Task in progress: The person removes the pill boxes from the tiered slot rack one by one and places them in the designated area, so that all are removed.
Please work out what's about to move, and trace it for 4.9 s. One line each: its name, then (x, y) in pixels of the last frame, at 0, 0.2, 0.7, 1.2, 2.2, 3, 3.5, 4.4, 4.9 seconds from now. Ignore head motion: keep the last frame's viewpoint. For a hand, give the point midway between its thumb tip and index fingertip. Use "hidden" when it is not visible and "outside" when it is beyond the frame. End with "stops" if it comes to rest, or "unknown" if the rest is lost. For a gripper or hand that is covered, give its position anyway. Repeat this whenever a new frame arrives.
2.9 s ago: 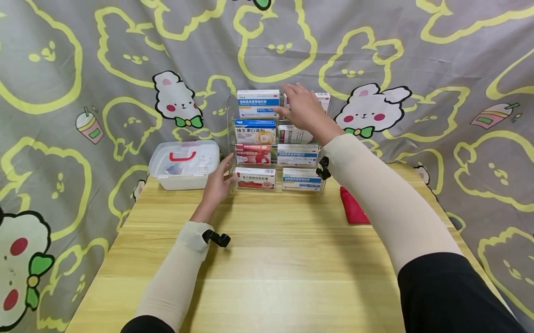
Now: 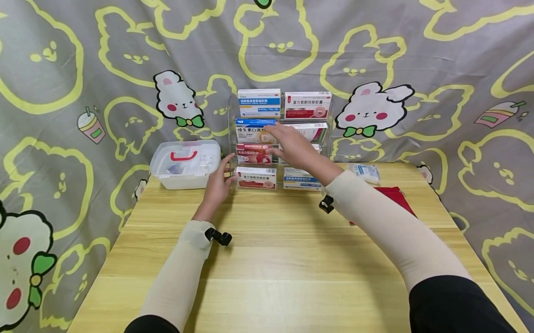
white and red pill box: (256, 178) (256, 178) (256, 178) (256, 178) (256, 178) (256, 171) (258, 168) (265, 190) (268, 204)
right hand: (264, 138) (262, 148) (265, 169) (267, 171) (269, 173) (270, 166) (272, 163) (280, 180) (284, 193)

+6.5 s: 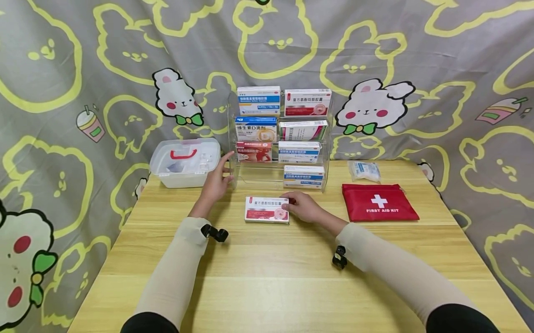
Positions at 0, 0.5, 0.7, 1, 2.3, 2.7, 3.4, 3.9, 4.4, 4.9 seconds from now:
white and red pill box: (267, 209) (267, 210) (267, 210) (267, 210) (251, 198) stops
right hand: (282, 203) (282, 203) (283, 206) (281, 216) (265, 205) (264, 204) (279, 188) (297, 175) (306, 170) (307, 172)

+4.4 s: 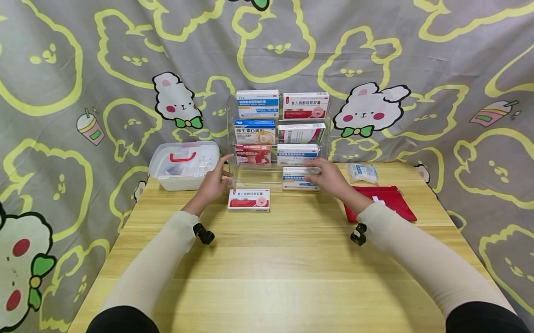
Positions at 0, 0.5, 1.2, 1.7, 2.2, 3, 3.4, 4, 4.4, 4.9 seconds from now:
white and blue pill box: (302, 179) (302, 179) (301, 181) (301, 180) (301, 181) (299, 171) (298, 168) (298, 176) (295, 194) (296, 206)
right hand: (305, 172) (306, 173) (305, 175) (304, 175) (304, 175) (304, 166) (303, 161) (300, 167) (298, 183) (298, 194)

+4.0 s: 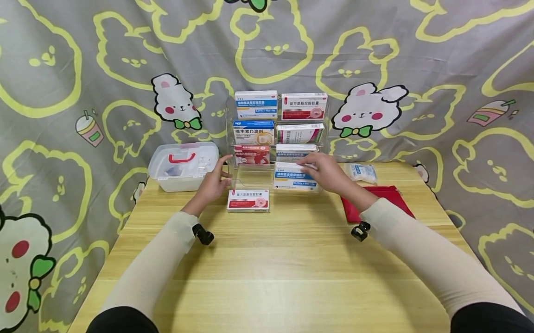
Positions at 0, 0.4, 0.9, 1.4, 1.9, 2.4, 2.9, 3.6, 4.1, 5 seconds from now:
white and blue pill box: (296, 177) (294, 194) (295, 206) (296, 208) (295, 209) (294, 209) (292, 208) (289, 202) stops
right hand: (299, 167) (297, 183) (297, 194) (298, 196) (298, 197) (295, 200) (290, 204) (285, 201) (285, 199) (271, 168)

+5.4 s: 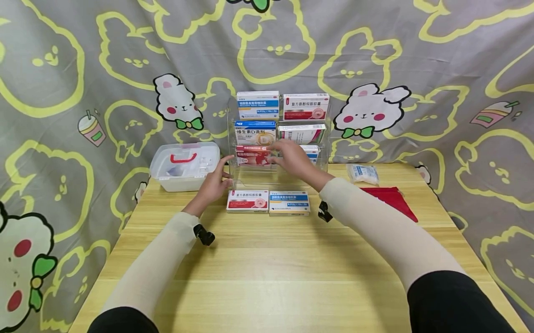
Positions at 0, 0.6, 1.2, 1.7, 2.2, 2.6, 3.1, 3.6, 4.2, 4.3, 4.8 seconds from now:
small red pill box: (254, 155) (254, 155) (254, 156) (254, 157) (255, 156) (256, 154) (256, 152) (256, 149) (259, 153) (259, 158) (257, 186)
right hand: (266, 155) (262, 148) (262, 149) (262, 154) (262, 151) (264, 148) (266, 143) (266, 141) (269, 145) (270, 151) (268, 177)

